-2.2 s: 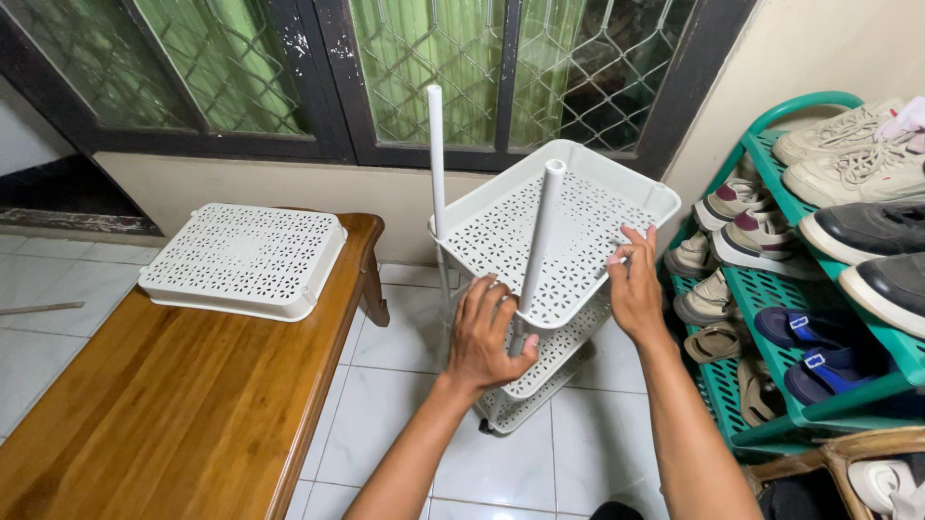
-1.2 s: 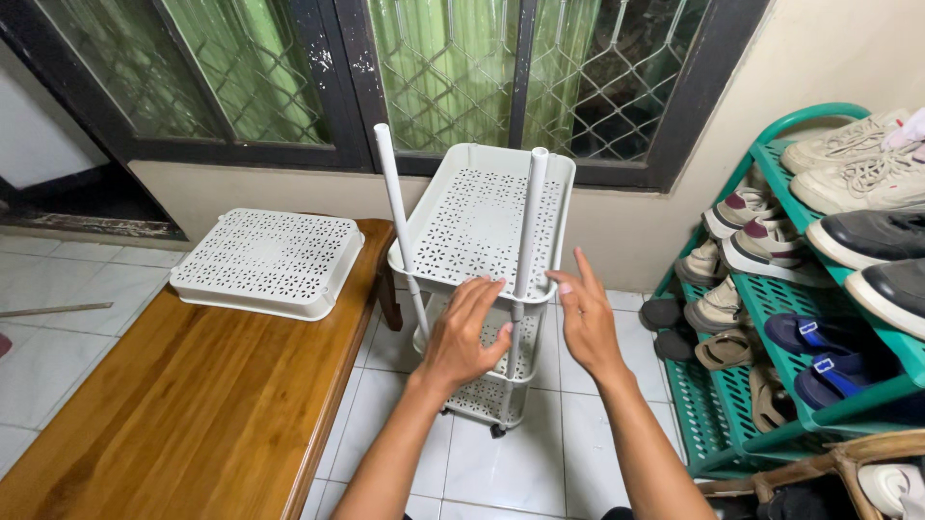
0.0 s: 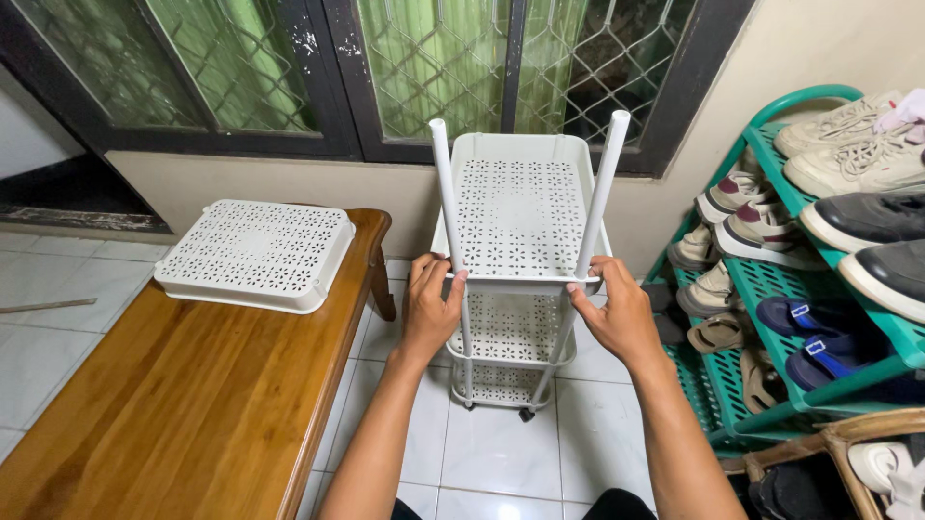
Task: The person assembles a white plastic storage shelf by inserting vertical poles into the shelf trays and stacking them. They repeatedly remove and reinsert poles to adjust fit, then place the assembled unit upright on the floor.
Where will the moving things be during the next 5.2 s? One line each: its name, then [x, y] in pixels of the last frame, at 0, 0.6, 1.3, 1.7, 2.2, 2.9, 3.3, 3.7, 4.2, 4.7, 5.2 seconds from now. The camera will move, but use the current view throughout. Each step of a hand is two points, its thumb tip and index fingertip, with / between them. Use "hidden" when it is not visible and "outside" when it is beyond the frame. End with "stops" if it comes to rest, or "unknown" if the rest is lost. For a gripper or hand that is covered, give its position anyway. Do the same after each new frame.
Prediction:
white plastic pole: [448, 195] [448, 195] [448, 195] [459, 200] [462, 202] [467, 193] [464, 194] stops
right hand: [571, 291]/[595, 275] [574, 311]/[598, 276] [565, 295]/[599, 262] [473, 260]/[477, 237] [472, 247]/[458, 236] [472, 241]/[463, 225] [471, 245]/[460, 230] [466, 250]/[458, 234] stops

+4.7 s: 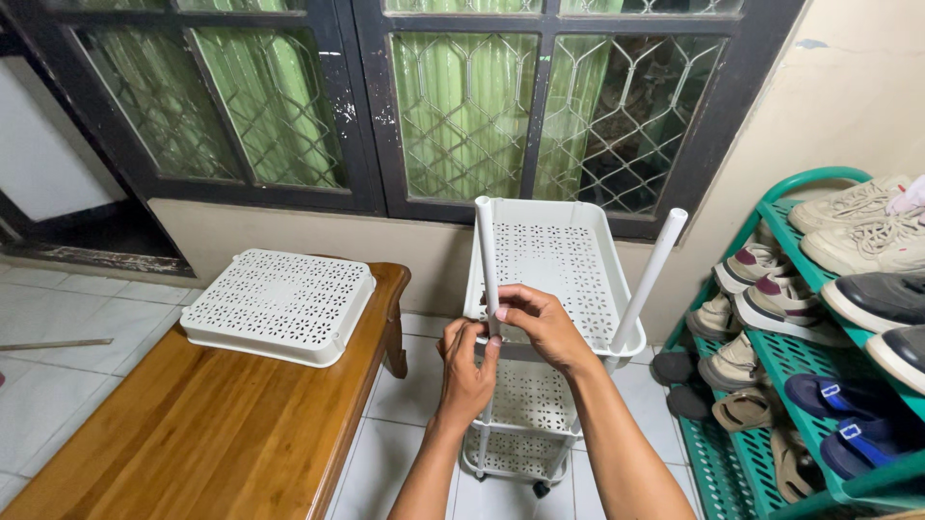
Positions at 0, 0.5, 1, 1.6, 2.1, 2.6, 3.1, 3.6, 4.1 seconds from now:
white plastic pole: [488, 267] [495, 265] [498, 263] [498, 259] [508, 255] [507, 273] [504, 317] [433, 335] [229, 412]
left hand: [498, 342]/[489, 330] [500, 345]/[490, 331] [498, 345]/[490, 332] [501, 346]/[488, 334] [500, 342]/[492, 327] [479, 306]/[475, 281] [503, 313]/[500, 294] [439, 343]/[421, 303] [258, 423]/[217, 388]
right hand: [499, 313]/[491, 301] [499, 313]/[489, 301] [498, 311]/[490, 296] [501, 311]/[494, 294] [504, 302]/[492, 287] [511, 326]/[506, 303] [521, 404]/[510, 382] [460, 418]/[458, 392] [299, 467]/[292, 447]

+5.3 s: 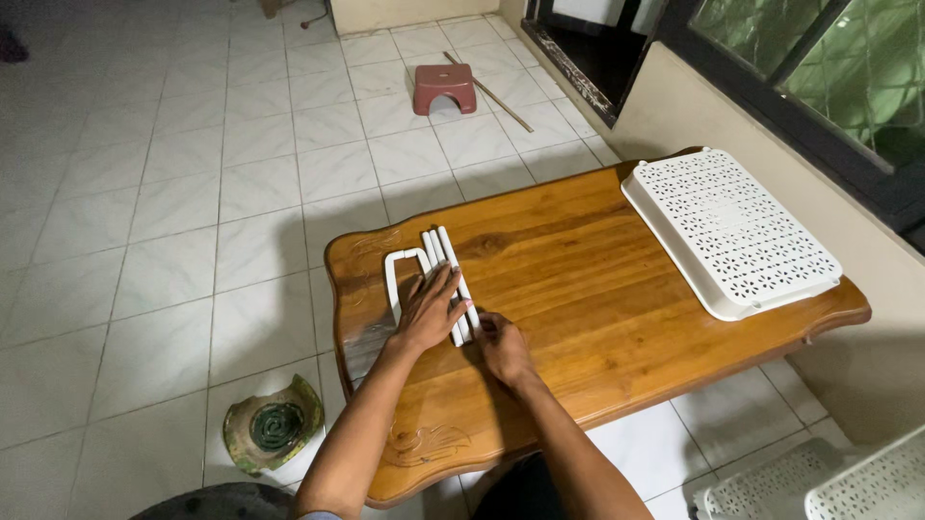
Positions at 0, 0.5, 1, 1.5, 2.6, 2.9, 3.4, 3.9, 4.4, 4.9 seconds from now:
white plastic tiered storage cart: [838, 484] [838, 484] [838, 484] [838, 484] [838, 484] [838, 484] outside outside outside outside
left hand: [469, 302]/[456, 268] [463, 302]/[455, 271] [462, 302]/[456, 275] [522, 313]/[517, 283] outside outside outside outside outside outside
right hand: [477, 329]/[479, 318] [477, 335]/[477, 319] [483, 341]/[479, 323] [552, 349]/[555, 323] outside outside outside outside outside outside

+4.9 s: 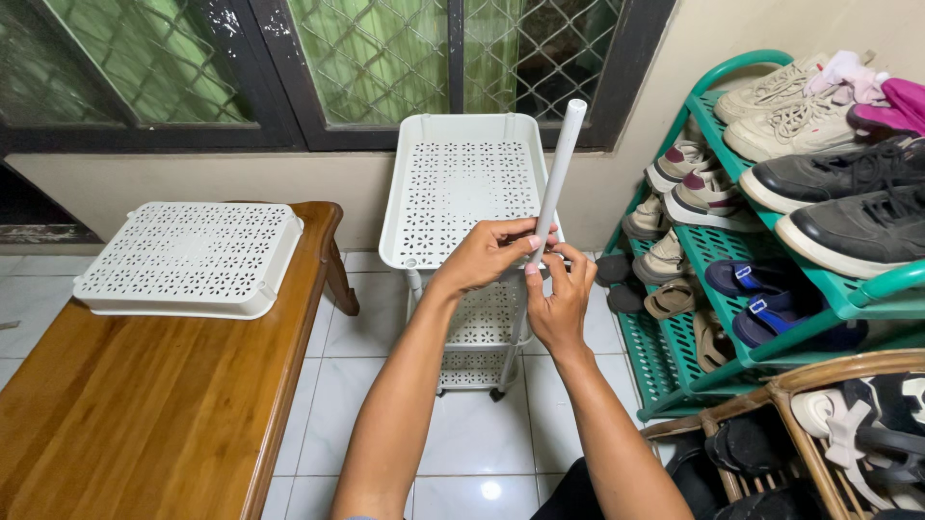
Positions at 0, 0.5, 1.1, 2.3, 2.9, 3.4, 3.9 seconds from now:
white plastic tiered storage cart: [468, 247] [467, 248] [466, 247] [460, 245] [469, 243] [482, 234] [482, 234]
white plastic pole: [556, 181] [553, 182] [541, 170] [424, 399] [424, 399] [424, 399] hidden
left hand: [537, 242]/[551, 227] [534, 246]/[550, 228] [535, 237]/[543, 218] [531, 239]/[540, 225] [435, 307]/[433, 294] [412, 374]/[411, 362] [418, 417]/[415, 403]
right hand: [529, 267]/[536, 258] [527, 268]/[536, 256] [526, 272]/[535, 257] [544, 275]/[558, 253] [519, 271]/[526, 256] [499, 298]/[505, 279] [452, 360]/[460, 330]

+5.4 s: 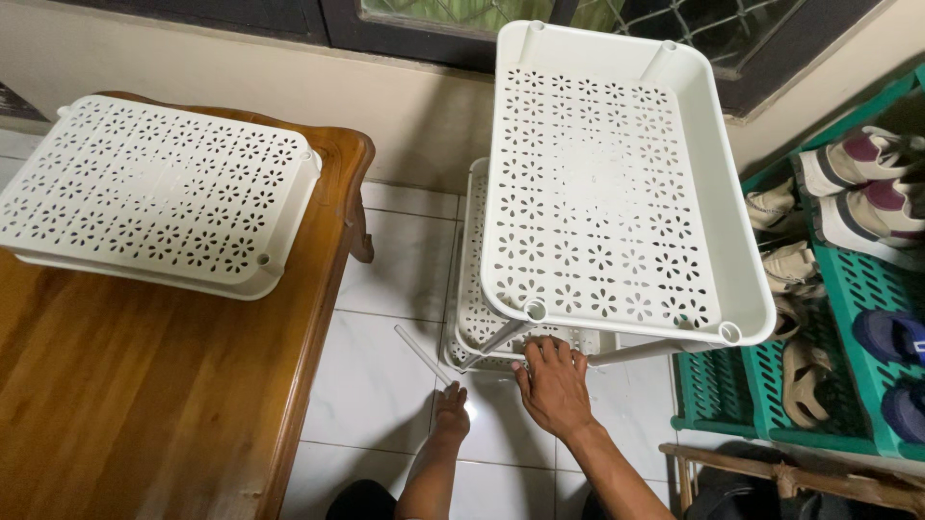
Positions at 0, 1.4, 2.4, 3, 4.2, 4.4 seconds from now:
white plastic pole: [423, 355] [462, 395] [405, 436] outside outside outside
left hand: [466, 405]/[466, 386] [444, 321]/[431, 294] [409, 377]/[395, 338] outside outside outside
right hand: [516, 363]/[525, 346] [509, 363]/[520, 331] [450, 471]/[441, 430] outside outside outside

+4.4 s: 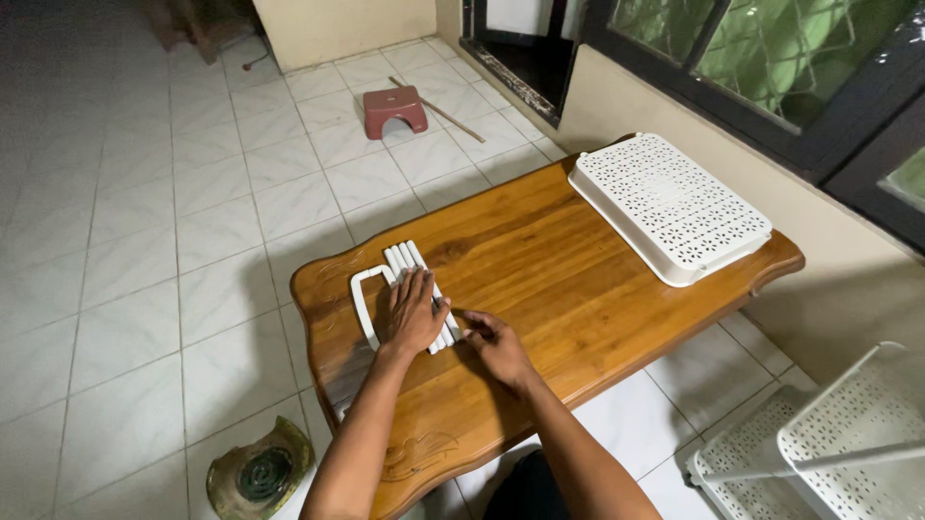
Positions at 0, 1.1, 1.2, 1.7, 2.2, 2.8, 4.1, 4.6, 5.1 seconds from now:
white plastic tiered storage cart: [831, 441] outside outside outside outside outside outside outside outside
left hand: [447, 299]/[428, 270] outside outside outside/[923, 417] [911, 423]/[889, 440] [910, 422]/[895, 436] [889, 427]/[877, 444] [919, 397]/[906, 396] outside/[920, 422]
right hand: [467, 333]/[465, 315] outside outside outside outside outside outside outside outside

